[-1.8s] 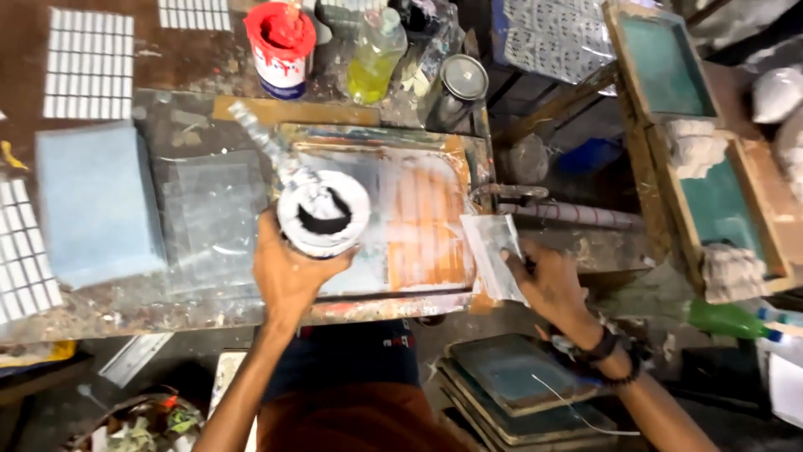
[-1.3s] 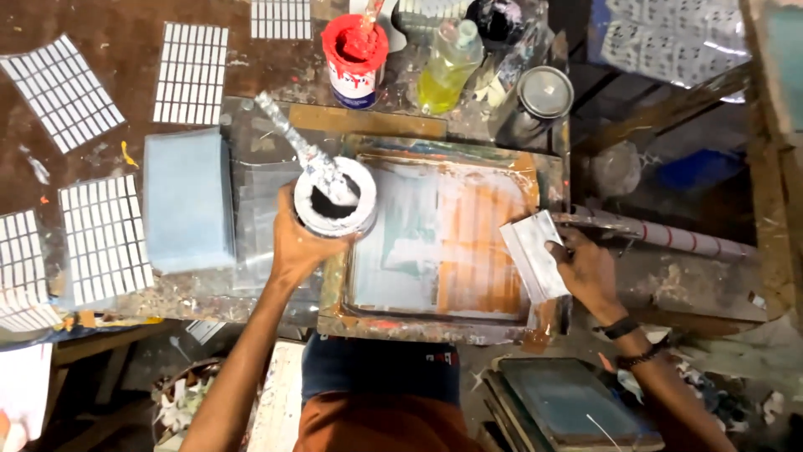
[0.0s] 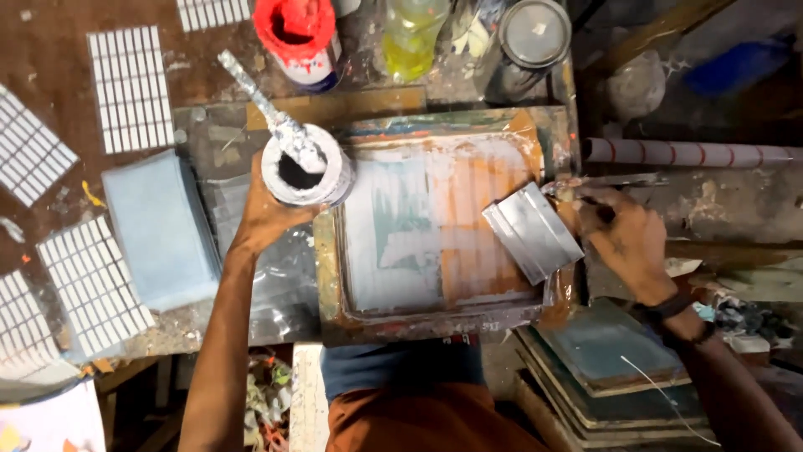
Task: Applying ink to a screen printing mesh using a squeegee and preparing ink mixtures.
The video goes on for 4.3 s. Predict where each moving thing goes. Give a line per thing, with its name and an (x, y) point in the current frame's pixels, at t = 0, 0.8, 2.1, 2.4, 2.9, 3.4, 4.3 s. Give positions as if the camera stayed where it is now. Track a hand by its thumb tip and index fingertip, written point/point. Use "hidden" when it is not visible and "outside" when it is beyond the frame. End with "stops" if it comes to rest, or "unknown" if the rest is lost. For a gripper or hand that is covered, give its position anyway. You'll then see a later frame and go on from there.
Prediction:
white ink tub: (309, 169) (291, 201) stops
metal can of blue ink: (523, 53) (523, 53) (450, 259) (406, 287) (349, 310) (322, 287) (245, 207)
round metal lid with blue underside: (534, 31) (534, 31) (490, 276) (437, 304) (363, 343) (356, 282) (369, 174)
left hand: (325, 208)/(282, 146) (431, 219)/(415, 185) (463, 321)/(427, 264) (426, 351)/(371, 303) (377, 374)/(300, 325) (335, 360)/(237, 316) (260, 260)/(158, 192)
right hand: (583, 212)/(587, 193) (576, 78)/(582, 58) (478, 361)/(525, 295) (419, 400)/(442, 347) (349, 403)/(344, 354) (370, 322)/(360, 292) (417, 180)/(413, 174)

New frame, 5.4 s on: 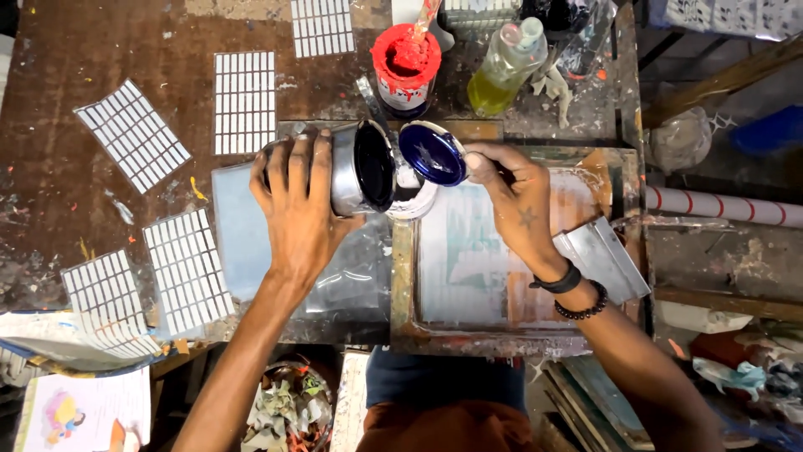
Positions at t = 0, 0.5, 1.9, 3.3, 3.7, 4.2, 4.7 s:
left hand: (362, 223)/(323, 135) (362, 209)/(317, 142) (348, 201)/(319, 140) stops

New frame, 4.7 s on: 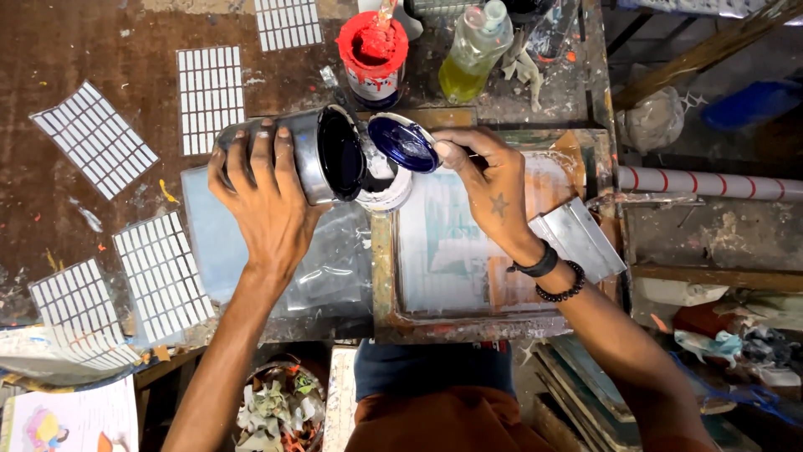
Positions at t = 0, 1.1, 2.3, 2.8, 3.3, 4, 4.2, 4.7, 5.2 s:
metal can of blue ink: (301, 157) (300, 153) (307, 155) (305, 155) (300, 150) (292, 148) (290, 150) (314, 138) (311, 138)
round metal lid with blue underside: (403, 142) (404, 142) (382, 149) (367, 158) (368, 156) (297, 168) (384, 108) (394, 149) (409, 87)
left hand: (327, 200)/(280, 130) (321, 195)/(277, 126) (333, 204)/(262, 133) (334, 203)/(256, 136) (333, 196)/(255, 130) (332, 194)/(250, 144) (332, 194)/(249, 148) (336, 198)/(264, 125) (344, 191)/(262, 133)
right hand: (440, 147)/(436, 138) (441, 148)/(439, 139) (421, 153)/(415, 140) (402, 168)/(395, 155) (406, 164)/(401, 151) (367, 186)/(351, 167) (432, 123)/(425, 106) (444, 152)/(434, 150) (473, 98)/(460, 81)

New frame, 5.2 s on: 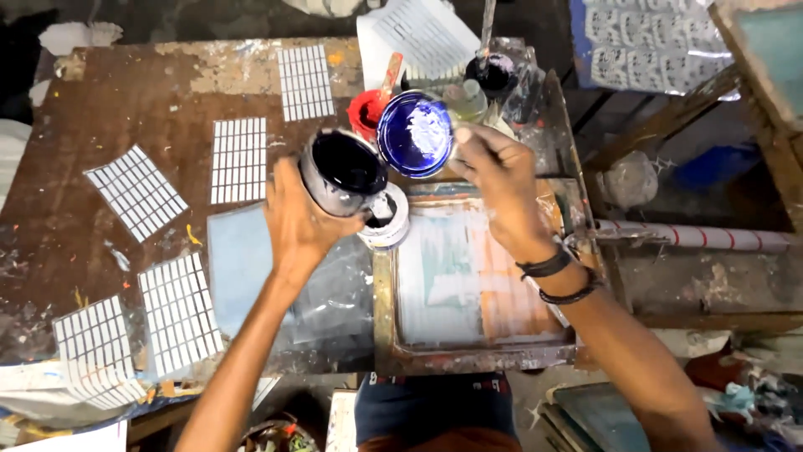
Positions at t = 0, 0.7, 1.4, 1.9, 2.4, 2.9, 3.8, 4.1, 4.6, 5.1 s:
white ink tub: (385, 221) (385, 221) (385, 221) (385, 221) (385, 221) (363, 213) (428, 295) (447, 315) (452, 329) (453, 329)
white-stained stirring stick: (380, 205) (380, 205) (380, 205) (380, 205) (380, 205) (361, 176) (437, 244) (484, 301) (507, 358) (504, 368)
metal squeegee: (571, 276) (571, 276) (571, 276) (571, 276) (542, 268) (554, 251) (565, 241) stops
metal can of blue ink: (340, 173) (367, 199) (537, 112) (544, 135) stops
round metal lid with blue underside: (417, 133) (389, 194) (544, 101) (561, 114) stops
left hand: (361, 218)/(304, 167) (401, 230)/(341, 192) (557, 137)/(512, 106) (536, 199)/(521, 172) (373, 239)/(327, 206) (385, 243)/(346, 208) (435, 329)/(399, 267) (444, 334)/(420, 288) (446, 342)/(421, 302) (458, 349)/(425, 301)
right hand: (463, 142)/(453, 132) (422, 243)/(393, 222) (741, 358)/(752, 349) (579, 282)/(591, 264) (566, 270)/(579, 262) (575, 260)/(595, 258) (438, 288)/(456, 221) (475, 304)/(478, 290) (508, 362)/(506, 346) (518, 370)/(520, 366)

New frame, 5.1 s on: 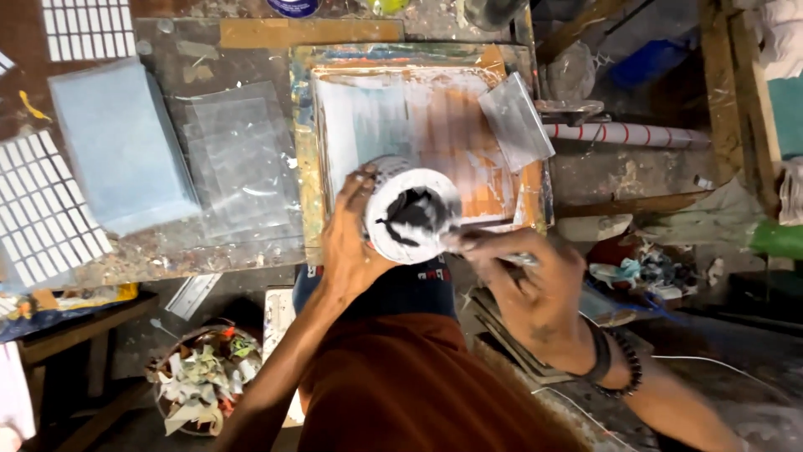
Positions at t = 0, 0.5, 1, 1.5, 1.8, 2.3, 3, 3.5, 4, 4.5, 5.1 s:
white ink tub: (409, 211) (413, 209) (417, 202) (421, 201) (423, 201) (424, 196) (424, 193) (425, 191) (421, 192) (434, 191) (437, 190)
white-stained stirring stick: (470, 244) (458, 230) (456, 245) (459, 230) (463, 227) (468, 227) (470, 225) (482, 221) (490, 229) (517, 225) (498, 232)
left hand: (410, 237)/(374, 184) (415, 236)/(371, 179) (423, 238)/(379, 174) (432, 240)/(381, 171) (432, 239)/(385, 171) (429, 235)/(383, 165) (431, 235)/(385, 163) (432, 231)/(383, 159) (418, 230)/(380, 156) (420, 230)/(395, 157) (432, 226)/(402, 161)
right hand: (484, 245)/(488, 240) (478, 258)/(477, 256) (488, 249)/(487, 252) (486, 255)/(491, 263) (500, 243)/(504, 249) (500, 254)/(497, 261) (502, 250)/(503, 256) (518, 242)/(525, 252) (522, 270)/(525, 284) (537, 249)/(539, 260) (522, 250)/(534, 260)

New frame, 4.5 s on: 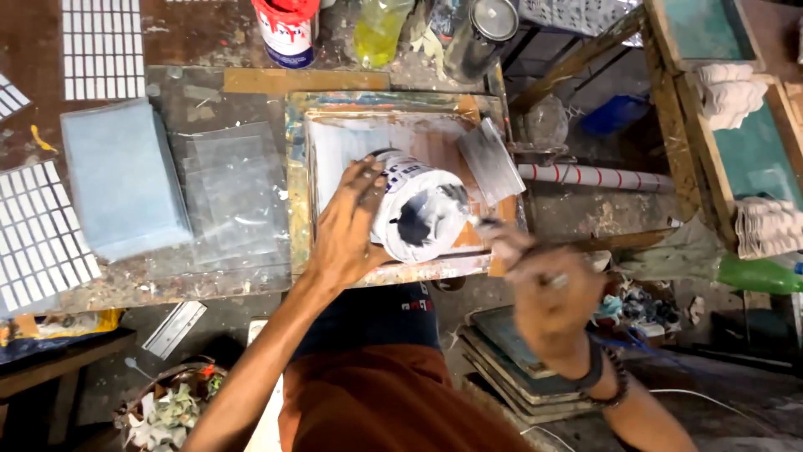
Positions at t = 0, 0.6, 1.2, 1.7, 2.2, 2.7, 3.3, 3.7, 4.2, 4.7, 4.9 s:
white-stained stirring stick: (483, 227) (469, 236) (464, 229) (443, 250) (457, 229) (468, 236) (474, 235) (475, 229) (464, 230) (450, 233) (445, 246)
left hand: (404, 246)/(382, 176) (416, 242)/(388, 180) (427, 249)/(381, 175) (420, 250)/(378, 177) (418, 240)/(378, 170) (410, 243)/(390, 175) (409, 244)/(385, 183) (407, 244)/(386, 181) (418, 243)/(382, 178) (417, 244)/(380, 178) (414, 238)/(376, 177)
right hand: (506, 255)/(508, 265) (493, 257)/(504, 266) (492, 264)/(495, 275) (478, 298)/(488, 323) (488, 275)/(501, 300) (487, 279)/(501, 299) (504, 250)/(515, 261) (507, 254)/(511, 262) (490, 271)/(500, 284) (484, 274)/(492, 301) (489, 296)/(510, 316)

